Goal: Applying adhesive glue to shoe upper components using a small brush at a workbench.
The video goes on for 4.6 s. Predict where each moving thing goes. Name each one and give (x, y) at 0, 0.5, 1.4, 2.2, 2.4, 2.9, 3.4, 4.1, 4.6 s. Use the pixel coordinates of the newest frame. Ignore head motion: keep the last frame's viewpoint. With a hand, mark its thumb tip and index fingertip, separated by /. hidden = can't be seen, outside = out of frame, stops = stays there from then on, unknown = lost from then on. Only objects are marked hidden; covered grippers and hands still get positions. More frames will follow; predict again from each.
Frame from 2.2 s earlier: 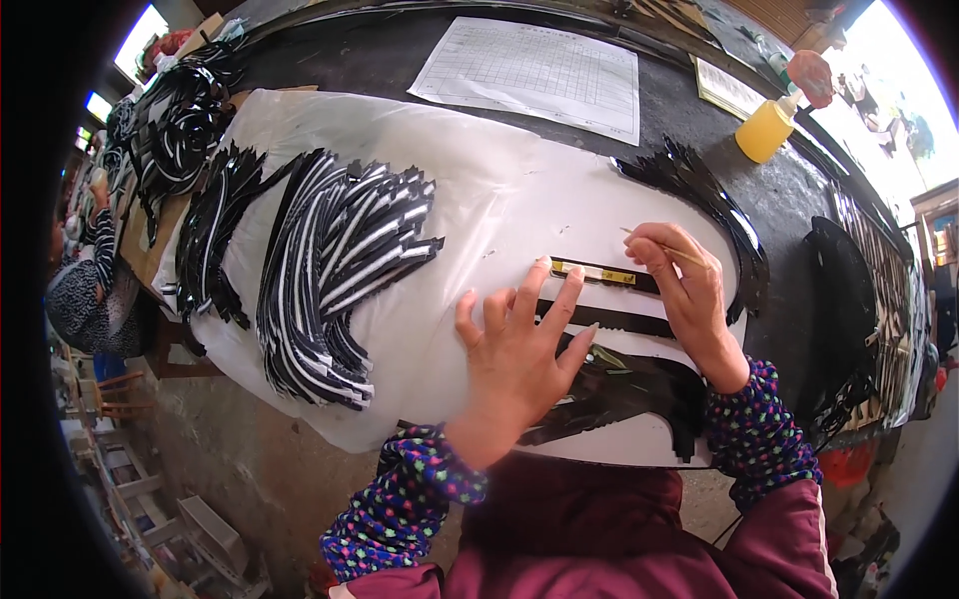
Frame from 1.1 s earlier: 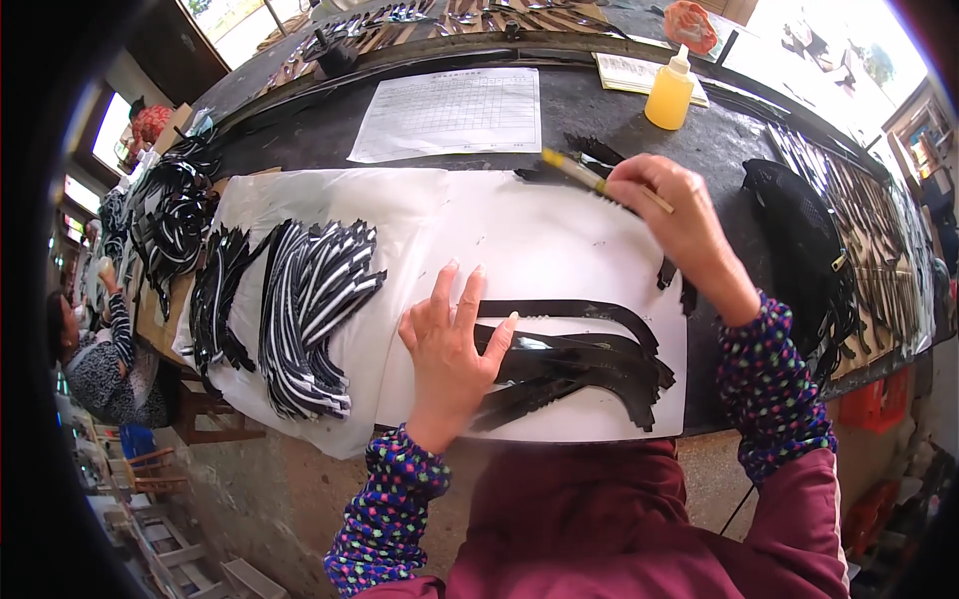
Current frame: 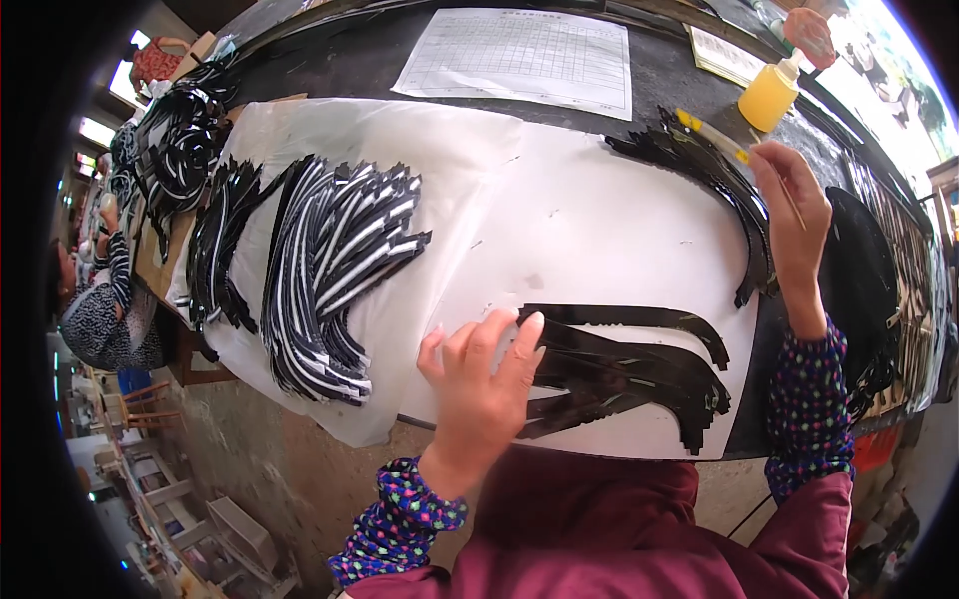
yellow and white template strip: (715, 136) (606, 288) (647, 287) (588, 293) (584, 293) (579, 292) (576, 290) stops
thin gold applicator stick: (788, 198) (687, 302) (716, 318) (666, 309) (658, 310) (649, 310) (645, 311) stops
curved black shoe strip: (644, 316) (624, 322) (641, 321) (621, 302) (617, 309) (609, 309) (607, 309) (601, 309) (597, 307)
left hand: (529, 353)/(536, 319) (554, 320)/(542, 307) (545, 303)/(556, 280) (527, 341)/(552, 299) (521, 340)/(552, 298) (526, 343)/(542, 288) (529, 346)/(541, 286) (515, 345)/(540, 288) (514, 336)/(544, 289)
right hand: (757, 166)/(753, 155) (653, 295)/(651, 285) (688, 307)/(689, 295) (639, 301)/(637, 289) (632, 303)/(630, 290) (627, 304)/(623, 286) (623, 306)/(620, 288) stops

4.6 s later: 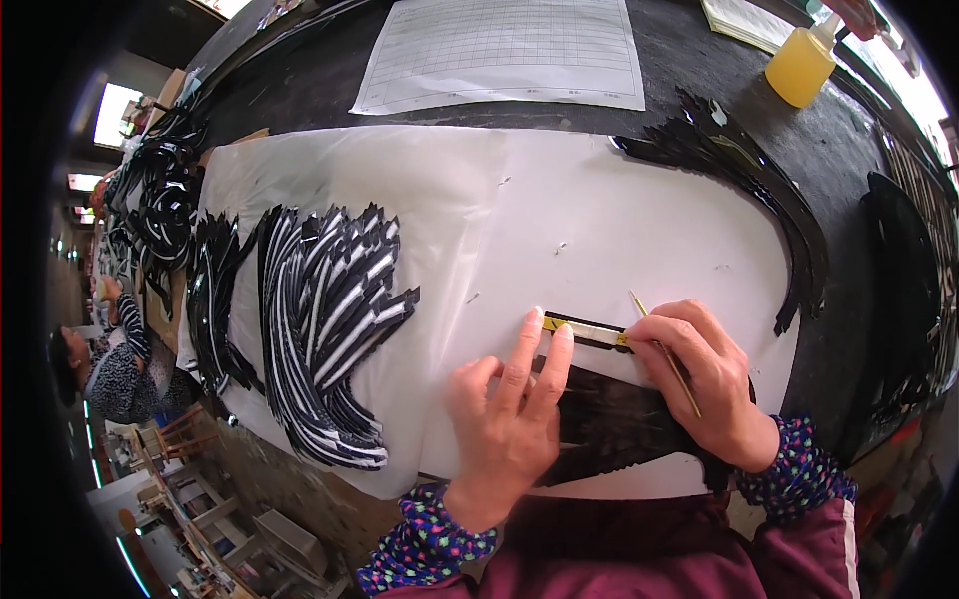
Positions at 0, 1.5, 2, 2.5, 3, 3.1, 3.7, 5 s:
yellow and white template strip: (587, 332) (592, 326) (571, 308) (572, 307) (590, 314) (586, 316) (731, 132) (687, 358)
thin gold applicator stick: (667, 353) (673, 308) (622, 289) (632, 276) (658, 325) (649, 332) (791, 168) (750, 395)
curved black shoe strip: (619, 340) (628, 326) (626, 326) (625, 327) (624, 327) (622, 328) (772, 180) hidden
left hand: (528, 382)/(557, 331) (538, 363)/(577, 315) (557, 358)/(580, 319) (556, 359)/(581, 320) (543, 361)/(572, 313) (539, 360)/(564, 307) (527, 365)/(542, 323) (589, 420)/(589, 398)
right hand: (643, 346)/(640, 326) (628, 315)/(615, 304) (580, 297)/(572, 299) (593, 288)/(587, 292) (630, 323)/(627, 314) (631, 322)/(623, 312) (759, 149)/(758, 136) (718, 384)/(721, 373)

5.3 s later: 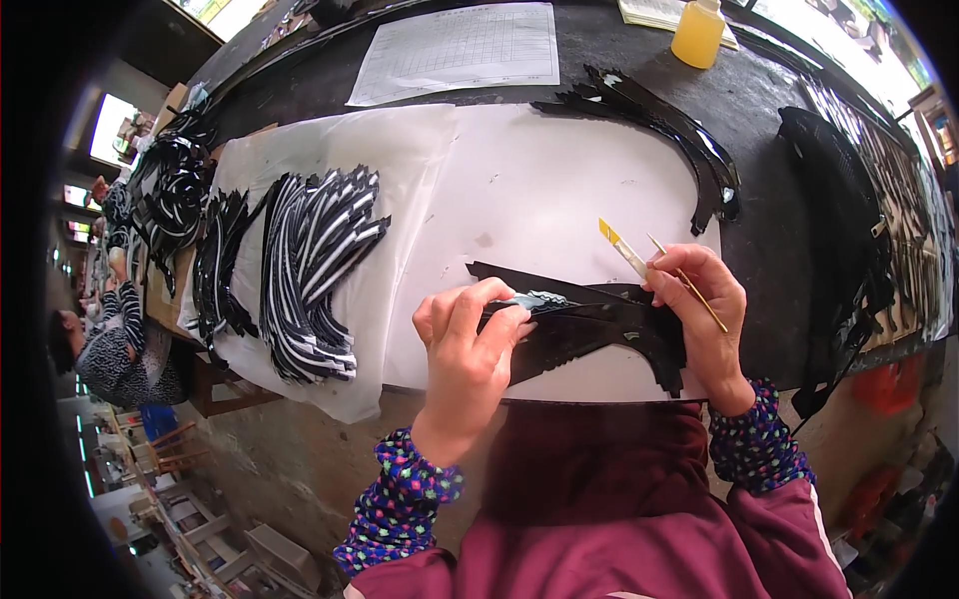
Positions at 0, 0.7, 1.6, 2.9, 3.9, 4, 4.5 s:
yellow and white template strip: (626, 252) (598, 275) (692, 259) (645, 224) (546, 211) (541, 210) (540, 223)
thin gold applicator stick: (689, 285) (653, 300) (738, 306) (711, 254) (622, 213) (611, 212) (601, 221)
curved black shoe strip: hidden hidden (612, 235) (620, 206) (575, 225) (570, 224) (560, 222)
curved black shoe strip: hidden hidden (598, 253) (595, 240) (576, 260) stops
left hand: (522, 330)/(525, 313) (485, 369)/(504, 357) (513, 208)/(523, 187) (485, 244)/(533, 222) (521, 280)/(513, 233) stops
right hand: (654, 277)/(654, 264) (634, 283)/(632, 278) (719, 286)/(718, 276) (683, 240)/(683, 230) (606, 210)/(593, 200) (588, 205)/(575, 197) (579, 217)/(569, 206)

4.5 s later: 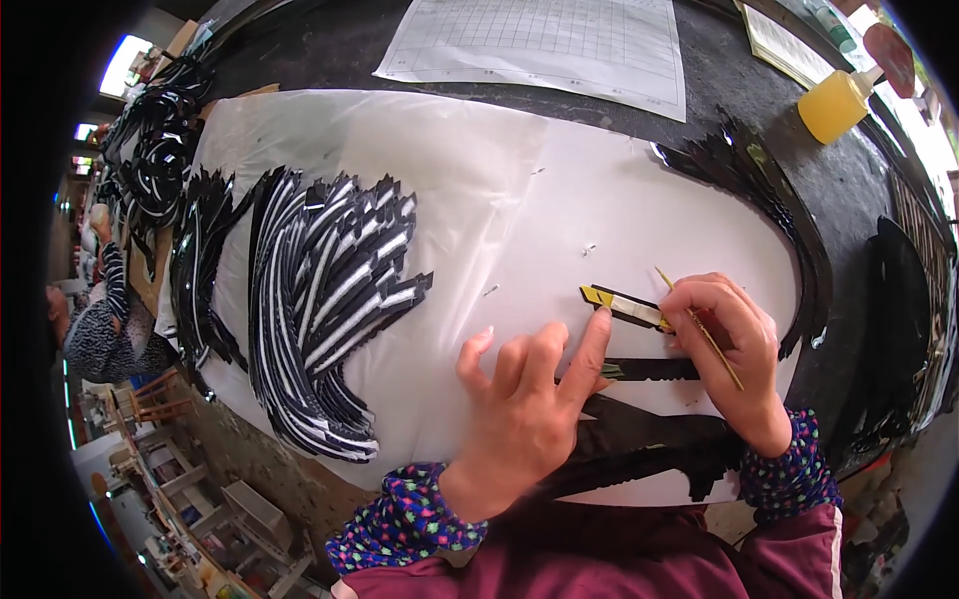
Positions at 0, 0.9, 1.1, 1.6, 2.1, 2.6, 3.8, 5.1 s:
yellow and white template strip: (626, 307) (630, 308) (629, 310) (624, 310) (628, 308) (610, 293) (630, 301) (624, 355)
thin gold applicator stick: (701, 329) (704, 329) (702, 331) (707, 341) (704, 335) (693, 295) (682, 308) (705, 365)
curved black shoe strip: (653, 317) (655, 317) (654, 318) (655, 317) (657, 316) (635, 311) (669, 306) hidden
left hand: (590, 373)/(596, 318) (587, 373)/(599, 320) (589, 373)/(598, 319) (591, 365)/(593, 321) (570, 359)/(612, 311) (569, 354)/(612, 306) (578, 345)/(617, 302) (571, 394)/(575, 372)
right hand: (674, 313)/(669, 300) (673, 316)/(670, 300) (675, 315)/(669, 301) (681, 326)/(683, 308) (679, 323)/(680, 308) (641, 294)/(633, 289) (656, 300)/(656, 279) (672, 356)/(667, 349)

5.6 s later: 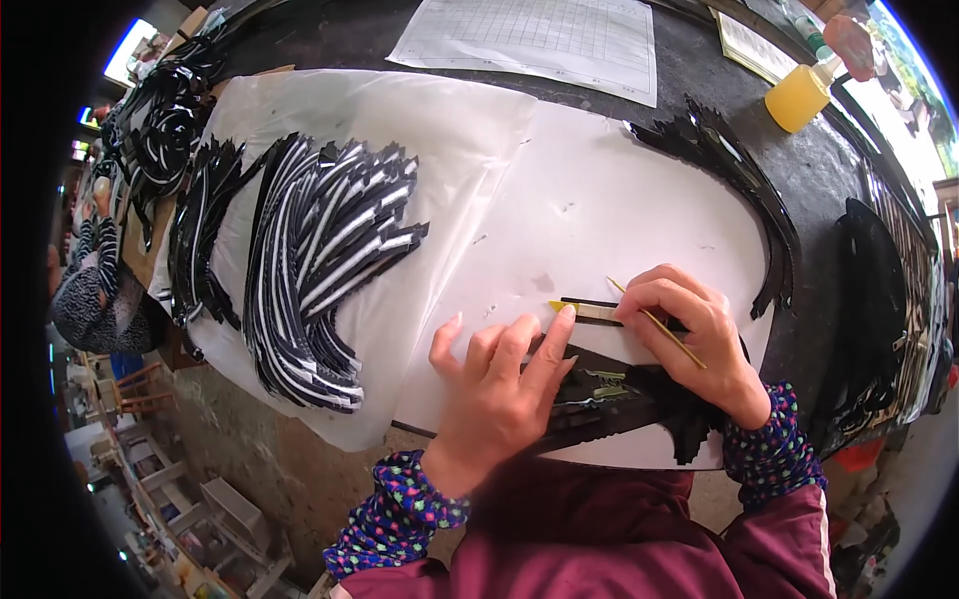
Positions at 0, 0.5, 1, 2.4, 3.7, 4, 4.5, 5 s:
yellow and white template strip: (592, 311) (588, 309) (591, 306) (632, 310) (574, 310) (577, 314) (628, 350) (732, 155)
thin gold applicator stick: (658, 323) (662, 323) (662, 324) (686, 332) (646, 305) (647, 301) (674, 335) (774, 184)
curved black shoe strip: (614, 313) (616, 314) hidden (643, 316) (598, 309) (593, 304) (634, 320) (747, 177)
right hand: (632, 317)/(625, 308) (638, 318)/(630, 307) (641, 319)/(632, 308) (663, 321)/(662, 310) (603, 307)/(597, 309) (609, 310)/(600, 311) (656, 319)/(656, 306) (758, 161)/(760, 153)

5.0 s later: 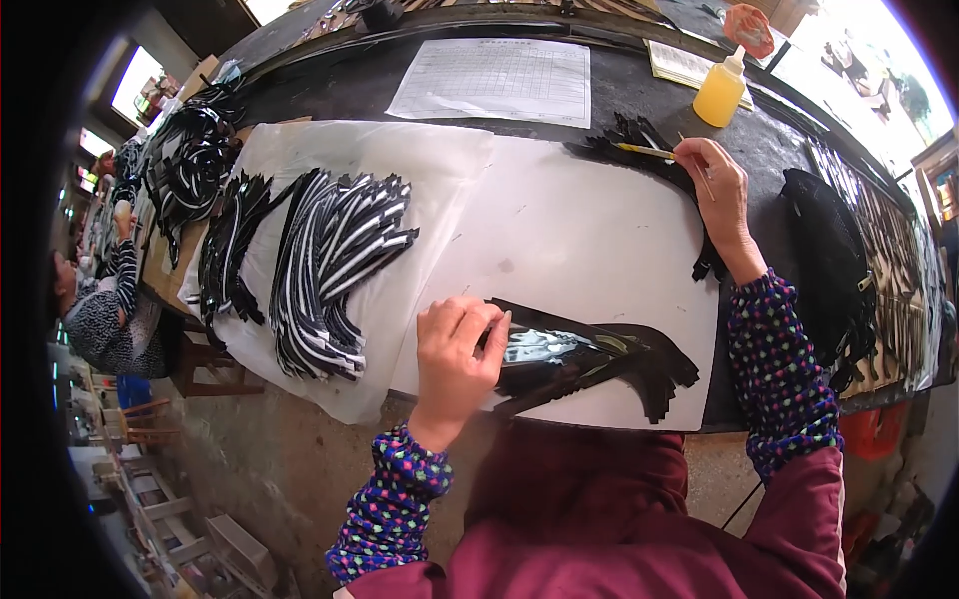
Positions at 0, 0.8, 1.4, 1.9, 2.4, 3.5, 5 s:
yellow and white template strip: (647, 150) (501, 307) (499, 305) (585, 269) (634, 306) stops
thin gold applicator stick: (700, 169) (591, 329) (591, 340) (672, 289) (622, 344) (618, 273) (664, 304)
curved black shoe strip: hidden (547, 322) (550, 325) (564, 325) (576, 334) (583, 256) (609, 271)
curved black shoe strip: hidden hidden hidden hidden hidden (594, 355) (605, 301)
left hand: (499, 317)/(494, 314) (507, 355)/(508, 329) (509, 362)/(513, 335) (509, 333)/(510, 297) (508, 319)/(504, 312) (561, 341)/(569, 322) (554, 328)/(565, 294)
right hand: (681, 153)/(682, 147) (564, 328)/(559, 320) (574, 334)/(560, 325) (650, 284)/(648, 279) (602, 342)/(604, 324) (599, 267)/(594, 259) (640, 302)/(639, 284)

